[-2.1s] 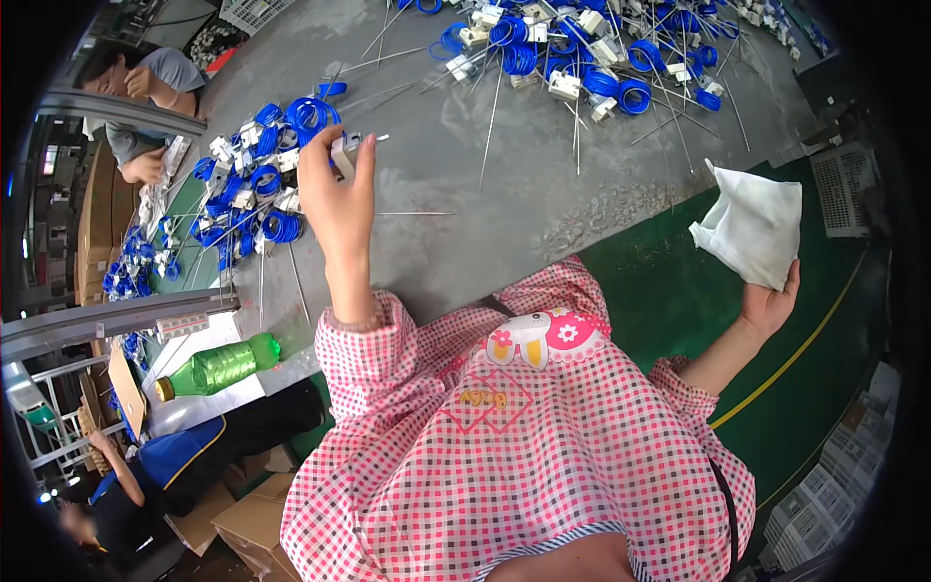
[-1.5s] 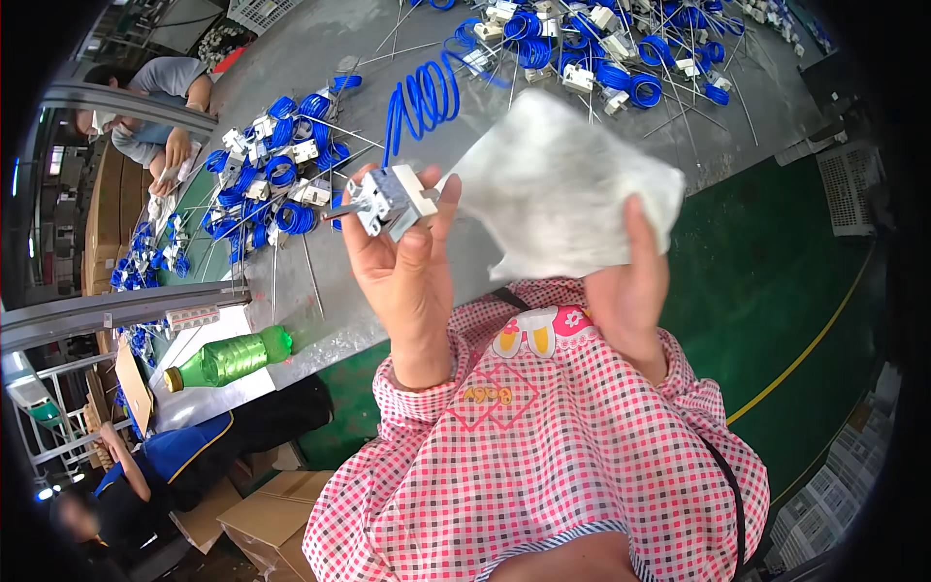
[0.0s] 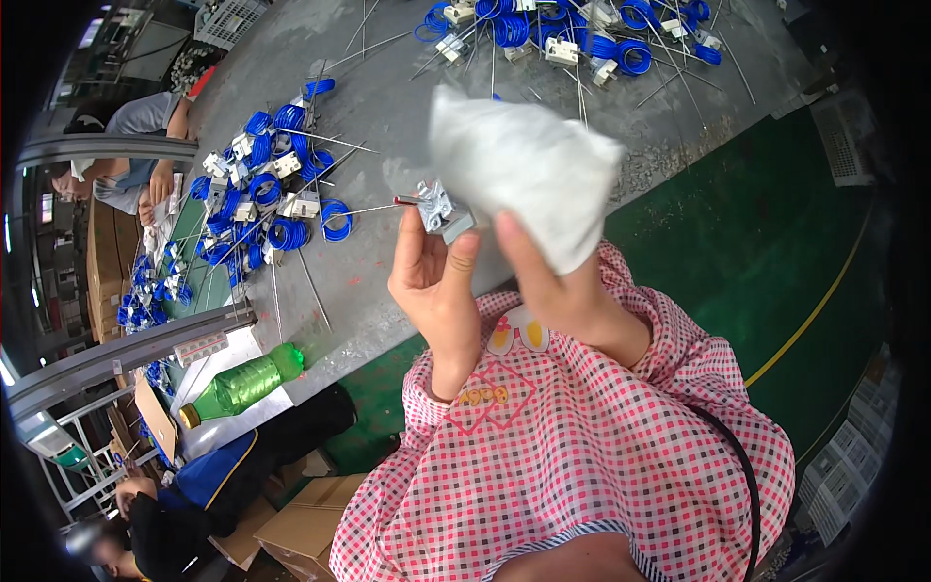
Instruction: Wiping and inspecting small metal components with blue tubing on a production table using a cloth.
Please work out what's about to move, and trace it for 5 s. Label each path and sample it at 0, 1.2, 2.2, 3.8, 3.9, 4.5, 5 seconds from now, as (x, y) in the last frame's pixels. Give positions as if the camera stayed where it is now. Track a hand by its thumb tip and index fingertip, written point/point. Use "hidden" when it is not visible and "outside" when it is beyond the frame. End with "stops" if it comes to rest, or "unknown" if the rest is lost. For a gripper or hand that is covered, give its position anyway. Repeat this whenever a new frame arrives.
white cloth: (527, 167) (525, 200) (593, 172) (604, 142) (608, 136) (560, 178) (617, 151)
white and metal thermostat with blue coiled tube: (442, 211) (401, 207) (396, 174) (437, 190) (447, 188) (450, 192) (463, 187)
left hand: (470, 230)/(418, 190) (435, 221)/(400, 182) (392, 199)/(370, 158) (440, 219)/(401, 156) (450, 221)/(411, 155) (476, 207)/(417, 162) (461, 222)/(432, 153)
right hand: (514, 223)/(513, 159) (553, 248)/(562, 167) (650, 161)/(614, 128) (642, 177)/(627, 111) (628, 176)/(624, 108) (604, 234)/(592, 148) (659, 191)/(656, 122)

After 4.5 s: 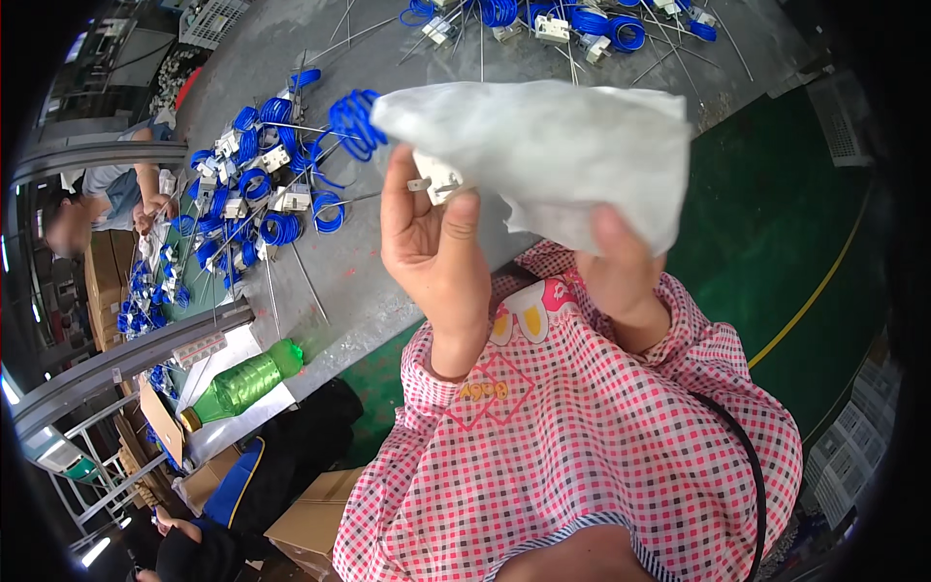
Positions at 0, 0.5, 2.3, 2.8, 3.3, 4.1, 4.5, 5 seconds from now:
white cloth: (553, 153) (612, 124) (512, 165) (765, 225) (779, 273) (614, 143) (611, 156) (603, 164)
white and metal thermostat with blue coiled tube: (439, 175) (452, 167) (391, 148) (415, 173) (432, 163) (450, 239) (470, 221) (484, 210)
left hand: (466, 188)/(404, 146) (450, 203)/(418, 135) (434, 194)/(403, 160) (401, 202)/(391, 156) (422, 192)/(408, 142) (458, 265)/(412, 190) (509, 255)/(413, 197) (447, 231)/(447, 179)
right hand: (602, 210)/(586, 121) (659, 164)/(651, 93) (568, 191)/(550, 147) (777, 170)/(753, 123) (771, 251)/(779, 244) (724, 145)/(664, 92) (711, 203)/(630, 124) (663, 198)/(629, 112)

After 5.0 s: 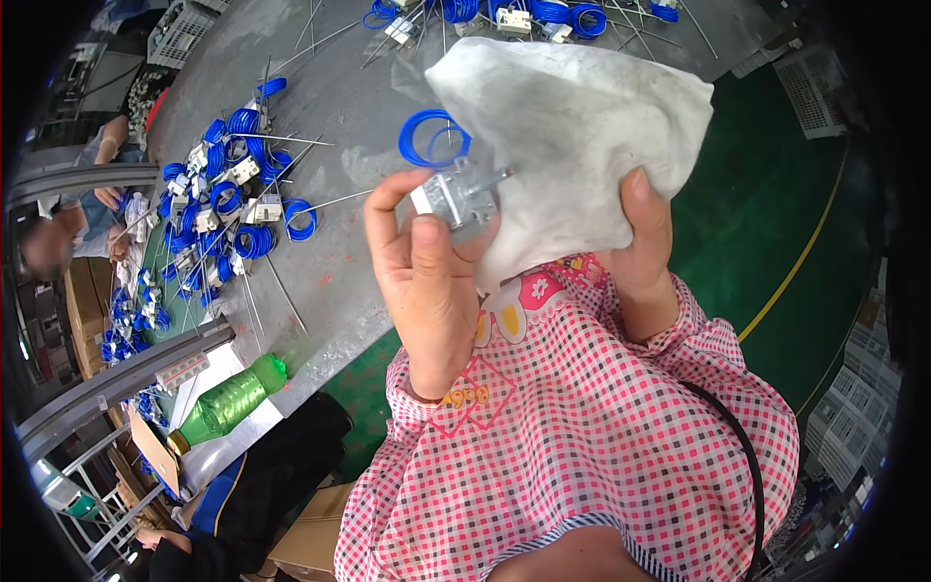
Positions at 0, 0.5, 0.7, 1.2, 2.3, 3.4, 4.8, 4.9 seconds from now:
white cloth: (575, 143) (561, 159) (548, 159) (501, 168) (473, 176) (719, 70) (755, 70) (734, 62)
white and metal thermostat with blue coiled tube: (457, 198) (488, 232) (482, 235) (463, 237) (437, 244) (175, 201) hidden hidden
white and metal thermostat with blue coiled tube: hidden hidden hidden hidden hidden hidden outside (284, 14)
left hand: (420, 221)/(416, 171) (407, 209)/(501, 221) (403, 213)/(483, 220) (411, 218)/(451, 231) (372, 233)/(425, 239) (182, 200)/(169, 205) outside (282, 5)/(263, 7)
right hand: (639, 170)/(597, 91) (579, 178)/(567, 103) (557, 207)/(552, 120) (491, 223)/(483, 135) (475, 163)/(456, 132) (798, 92)/(762, 47) (809, 120)/(795, 79) (802, 115)/(783, 69)

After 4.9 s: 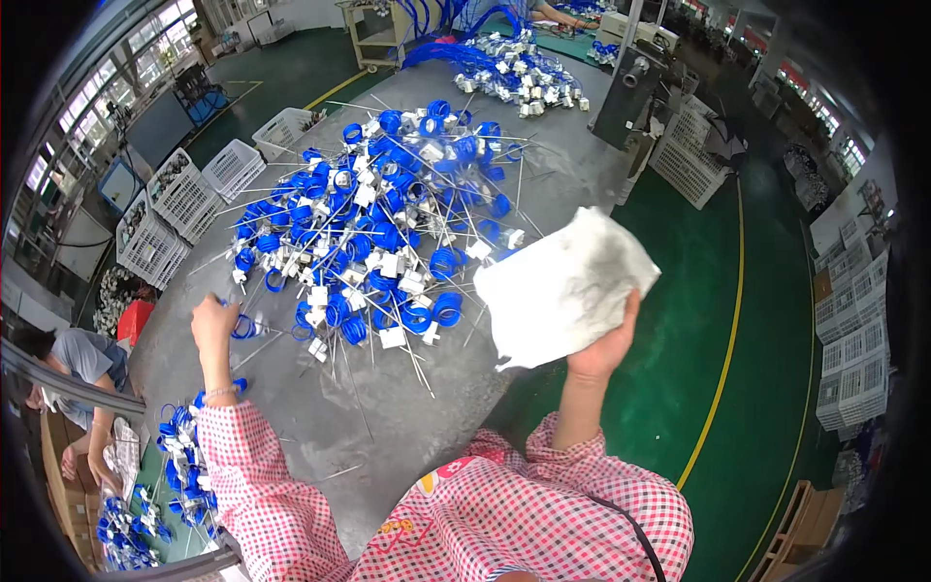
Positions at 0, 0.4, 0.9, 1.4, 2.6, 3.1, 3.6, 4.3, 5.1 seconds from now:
white cloth: (564, 291) (511, 365) (394, 440) (328, 490) (329, 489) (371, 469) (340, 511) (351, 519) (363, 513)
white and metal thermostat with blue coiled tube: (233, 313) (241, 390) (288, 501) (334, 511) (339, 521) (304, 508) stops
white and metal thermostat with blue coiled tube: (262, 329) (292, 461) stops
left hand: (230, 305)/(215, 302) (222, 397)/(228, 387) (299, 514)/(266, 493) (359, 517)/(312, 511) (364, 520)/(318, 515) (318, 525)/(286, 496) (327, 519)/(297, 496) (323, 523)/(299, 496) (318, 525)/(289, 502)
right hand: (636, 295)/(610, 262) (563, 344)/(524, 324) (413, 439)/(401, 403) (340, 513)/(322, 496) (348, 513)/(322, 483) (392, 459)/(375, 418) (360, 535)/(335, 514) (366, 544)/(341, 522) (381, 531)/(356, 466)

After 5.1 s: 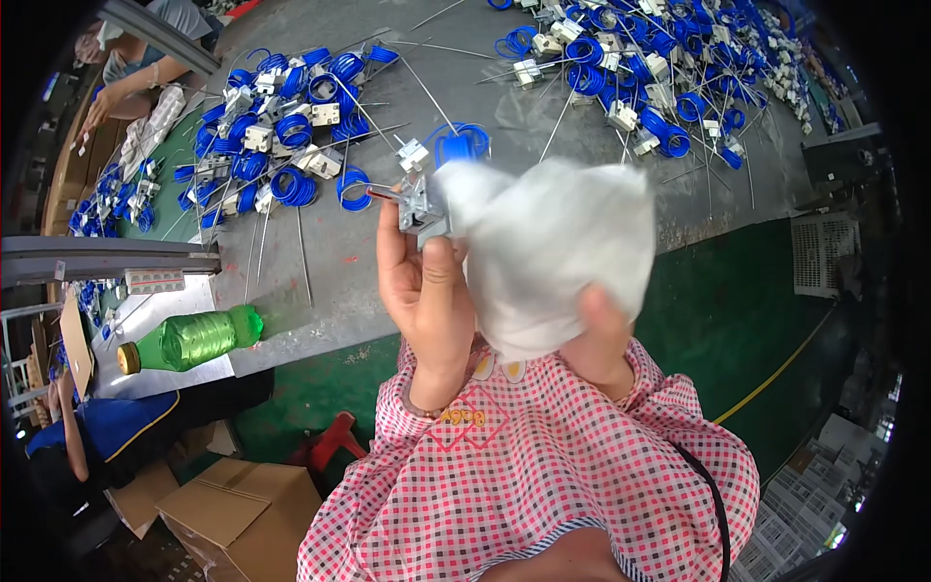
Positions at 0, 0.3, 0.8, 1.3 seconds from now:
white cloth: (556, 250) (626, 210) (512, 221) (564, 225)
white and metal thermostat with blue coiled tube: (425, 208) (485, 221) (444, 219) (447, 211)
left hand: (439, 238)/(395, 189) (504, 244)/(410, 168) (505, 250)/(413, 183) (469, 231)/(387, 180)
right hand: (597, 288)/(581, 184) (703, 222)/(668, 167) (508, 284)/(520, 227) (592, 238)/(598, 188)

